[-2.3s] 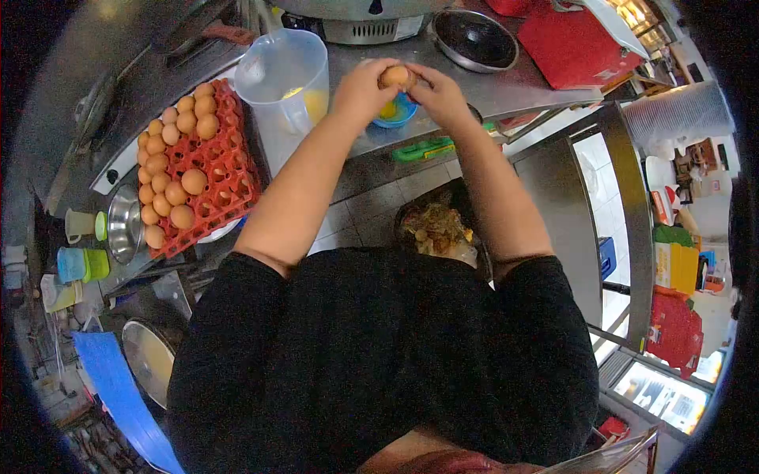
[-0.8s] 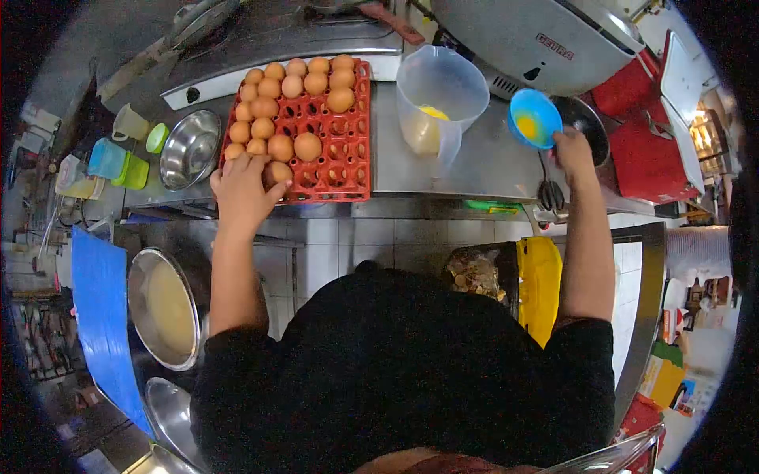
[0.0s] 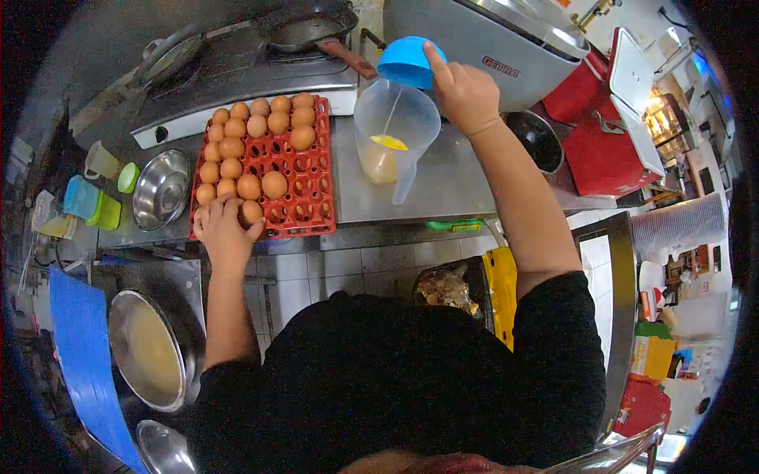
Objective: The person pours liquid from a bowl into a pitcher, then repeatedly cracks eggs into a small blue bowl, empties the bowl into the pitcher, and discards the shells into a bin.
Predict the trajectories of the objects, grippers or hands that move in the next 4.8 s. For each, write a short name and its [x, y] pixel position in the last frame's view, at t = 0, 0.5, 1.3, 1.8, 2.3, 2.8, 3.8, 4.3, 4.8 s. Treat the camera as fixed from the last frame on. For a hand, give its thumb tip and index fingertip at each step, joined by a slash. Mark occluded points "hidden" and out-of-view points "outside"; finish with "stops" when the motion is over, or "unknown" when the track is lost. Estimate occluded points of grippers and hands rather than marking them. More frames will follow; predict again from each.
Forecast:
small blue bowl: [410, 64] [471, 115] [478, 184] stops
brown egg: [250, 212] [255, 199] [442, 235] [491, 225] [505, 210] [502, 201] [465, 173] stops
left hand: [257, 223]/[237, 202] [266, 205]/[248, 188] [446, 240]/[442, 232] [447, 239]/[446, 237] [436, 243]/[435, 236] [473, 223]/[476, 202] [467, 175]/[459, 165] [467, 175]/[462, 168] [464, 180]/[464, 163]
right hand: [436, 77]/[427, 45] [492, 128]/[487, 138] [449, 253]/[462, 220] [482, 229]/[498, 220] [497, 212]/[515, 205] [516, 195]/[503, 195] [471, 180]/[468, 170] [468, 178]/[468, 170] [472, 183]/[474, 168]

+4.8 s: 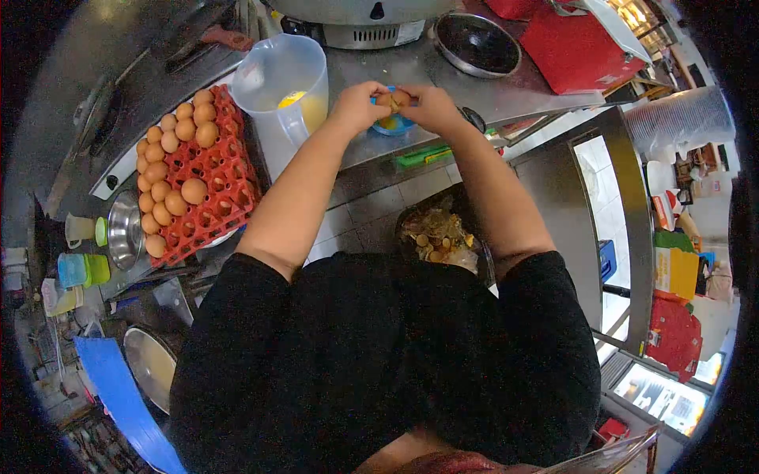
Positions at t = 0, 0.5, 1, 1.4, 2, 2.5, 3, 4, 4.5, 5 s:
small blue bowl: [391, 116] [391, 116] [391, 116] [391, 116] [374, 112] [381, 78] [265, 35] [393, 67] [377, 121] [377, 121]
brown egg: [393, 101] [403, 75] [427, 118] [460, 212] hidden hidden hidden hidden hidden hidden
brown egg: [176, 203] [176, 203] [176, 203] [176, 203] [176, 203] [176, 203] [174, 203] [179, 196] [315, 185] [388, 179]
left hand: [388, 111]/[385, 92] [391, 91]/[383, 59] [423, 118]/[422, 102] [451, 184]/[453, 145] [179, 214]/[158, 204] [181, 216]/[163, 196] [181, 214]/[160, 198] [182, 205]/[167, 184] [318, 200]/[310, 169] [386, 183]/[380, 172]
right hand: [398, 111]/[399, 92] [419, 86]/[420, 59] [442, 123]/[429, 112] [470, 219]/[466, 206] [403, 105]/[411, 117] [420, 83]/[421, 88] [313, 21]/outside [419, 74]/[423, 65] [395, 114]/[411, 100] [382, 192]/[394, 162]

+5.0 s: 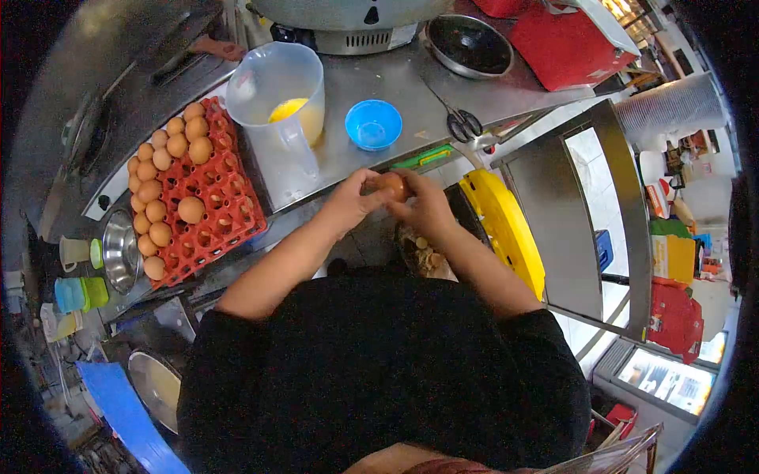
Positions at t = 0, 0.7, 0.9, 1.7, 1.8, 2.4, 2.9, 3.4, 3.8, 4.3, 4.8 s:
brown egg: [390, 187] [439, 138] [436, 131] [378, 111] [379, 112] [378, 115] [376, 121] stops
left hand: [390, 193]/[382, 181] [356, 195]/[356, 183] [364, 187]/[360, 166] [379, 114]/[374, 100] [379, 116]/[377, 104] [377, 117]/[370, 111] [376, 133]/[378, 103] [382, 132]/[377, 104] [373, 132]/[373, 104] [369, 131]/[374, 106] [362, 123]/[365, 106]
right hand: [385, 202]/[396, 170] [430, 141]/[448, 128] [452, 122]/[435, 123] [383, 110]/[374, 108] [385, 113]/[376, 109] [380, 127]/[378, 110] [380, 125]/[383, 126] [377, 122]/[374, 121] [374, 120]/[371, 117] stops

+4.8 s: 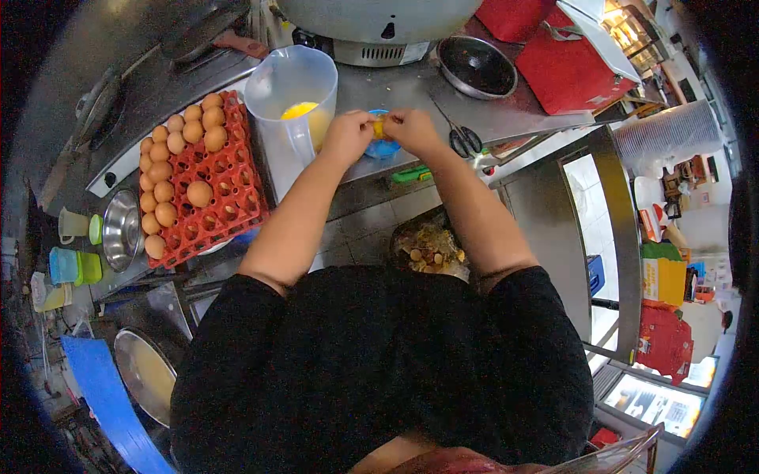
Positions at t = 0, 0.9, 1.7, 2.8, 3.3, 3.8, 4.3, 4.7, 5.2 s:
small blue bowl: [381, 139] [381, 139] [381, 139] [381, 139] [381, 139] [381, 129] [333, 45] [260, 55] [274, 60]
brown egg: [378, 127] [387, 115] [393, 99] [479, 219] hidden hidden hidden hidden hidden
left hand: [370, 130]/[374, 115] [382, 120]/[384, 111] [383, 100]/[386, 82] [444, 149]/[463, 150] [322, 210]/[329, 215] [260, 263]/[259, 265] [243, 273]/[237, 260] [173, 207]/[157, 180] [198, 211]/[187, 184]
right hand: [379, 127]/[382, 121] [390, 117]/[394, 113] [398, 107]/[405, 92] [490, 223]/[478, 215] [438, 166]/[439, 167] [402, 135]/[405, 138] [367, 37]/[382, 36] [298, 41]/[275, 21] [308, 44]/[302, 24]

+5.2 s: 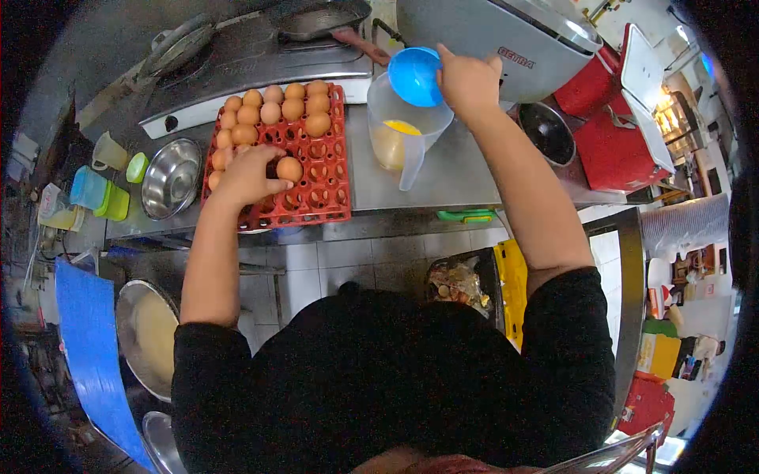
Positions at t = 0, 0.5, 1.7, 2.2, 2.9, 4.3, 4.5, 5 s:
small blue bowl: [417, 77] [497, 148] [486, 173] stops
brown egg: [288, 169] [288, 168] [491, 197] [509, 211] [519, 186] [474, 161] [474, 159] [488, 151]
left hand: [286, 186]/[280, 155] [289, 186]/[283, 157] [482, 184]/[495, 203] [406, 219]/[414, 230] [444, 213]/[446, 210] [474, 163]/[470, 149] [471, 165]/[469, 150] [483, 159]/[493, 144]
right hand: [448, 75]/[445, 55] [515, 159]/[511, 164] [479, 215]/[506, 184] [504, 211]/[518, 204] [529, 185]/[516, 184] [481, 169]/[482, 155] [478, 169]/[481, 154] [494, 165]/[498, 139]

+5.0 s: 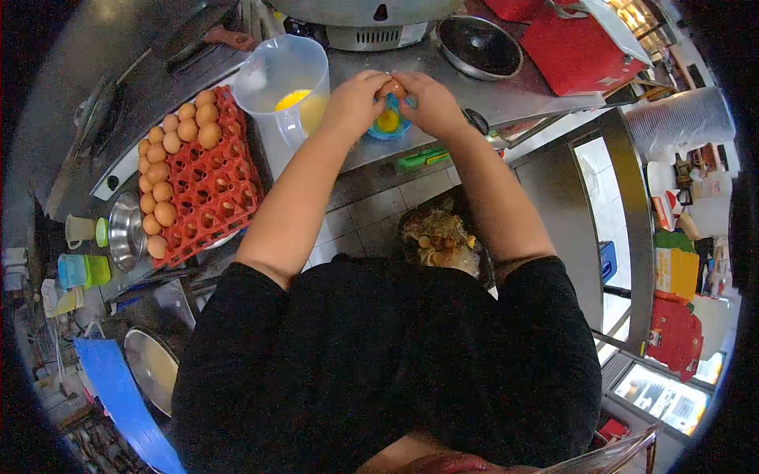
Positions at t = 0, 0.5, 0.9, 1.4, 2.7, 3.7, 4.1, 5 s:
small blue bowl: [387, 118] [387, 118] [387, 118] [383, 114] [219, 27] [383, 120] [390, 116] [390, 116]
brown egg: [390, 89] [405, 95] [472, 219] hidden hidden hidden hidden hidden
brown egg: [157, 246] [157, 246] [157, 246] [157, 246] hidden [174, 194] [370, 149] [457, 134]
left hand: [382, 101]/[389, 80] [404, 106]/[402, 78] [452, 193]/[455, 170] [312, 238]/[313, 221] [167, 221]/[148, 212] [176, 200]/[162, 183] [375, 151]/[371, 139] [356, 179]/[364, 180]
right hand: [402, 102]/[395, 72] [413, 100]/[408, 90] [478, 226]/[476, 217] [410, 121]/[418, 122] [269, 10]/outside [398, 112]/[421, 107] [372, 178]/[389, 127] [447, 138]/[465, 129]

